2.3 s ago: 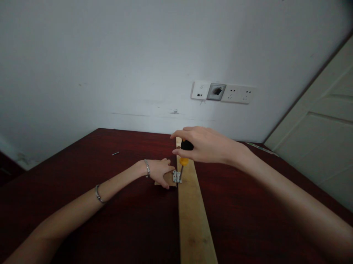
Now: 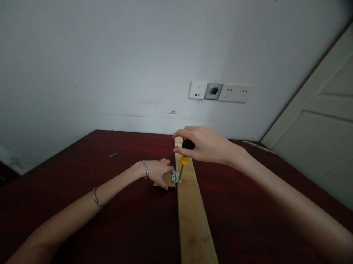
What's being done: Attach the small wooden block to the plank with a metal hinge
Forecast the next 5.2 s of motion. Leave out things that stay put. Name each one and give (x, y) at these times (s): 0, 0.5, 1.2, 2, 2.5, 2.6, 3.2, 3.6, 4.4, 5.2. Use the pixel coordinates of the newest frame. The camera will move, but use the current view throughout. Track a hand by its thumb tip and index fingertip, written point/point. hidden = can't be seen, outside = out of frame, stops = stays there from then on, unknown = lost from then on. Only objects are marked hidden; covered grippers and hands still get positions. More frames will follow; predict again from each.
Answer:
yellow and black screwdriver: (185, 160) (184, 159) (184, 159) (184, 158) (200, 154) (201, 157) (192, 175) stops
left hand: (168, 192)/(172, 173) (167, 191)/(172, 173) (168, 192)/(172, 173) (168, 192)/(172, 174) (167, 192)/(172, 173) (167, 192)/(172, 172) (168, 192)/(173, 168) (177, 181)/(179, 175) (179, 180)/(177, 179) (179, 181)/(177, 180)
right hand: (180, 149)/(175, 140) (181, 150)/(174, 141) (181, 151)/(177, 140) (185, 150)/(175, 134) (196, 139)/(190, 124) (195, 142)/(191, 131) (185, 163)/(183, 150) (185, 165)/(183, 152) stops

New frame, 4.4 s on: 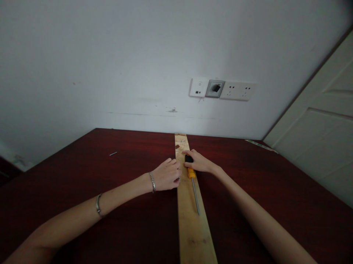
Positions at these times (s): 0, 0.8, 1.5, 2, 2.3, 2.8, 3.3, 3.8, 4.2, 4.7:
small metal screw: hidden hidden hidden (178, 175) (151, 153) (137, 157) (123, 161) (109, 165) stops
left hand: (179, 180)/(176, 179) (179, 181)/(176, 180) (179, 182)/(178, 180) (178, 173)/(176, 172) (149, 152)/(148, 153) (106, 163)/(106, 163) (111, 164)/(109, 165) (128, 158)/(128, 155) (165, 192)/(172, 165) (165, 194)/(170, 172)

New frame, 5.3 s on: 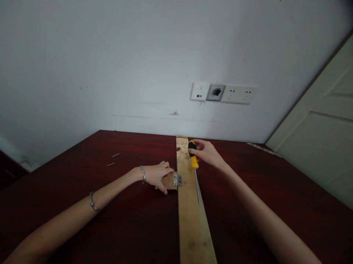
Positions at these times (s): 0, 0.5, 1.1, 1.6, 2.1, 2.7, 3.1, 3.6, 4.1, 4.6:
yellow and black screwdriver: (195, 163) (186, 147) (181, 151) (181, 151) (182, 150) (181, 151) (181, 151) (183, 148) (178, 151) (179, 151)
right hand: (189, 150)/(190, 142) (187, 136)/(195, 118) (182, 143)/(187, 123) (181, 144)/(186, 124) (183, 142)/(188, 122) (182, 143)/(187, 123) (182, 143)/(187, 122) (185, 140)/(191, 121) (177, 143)/(178, 124) (176, 137)/(176, 133)

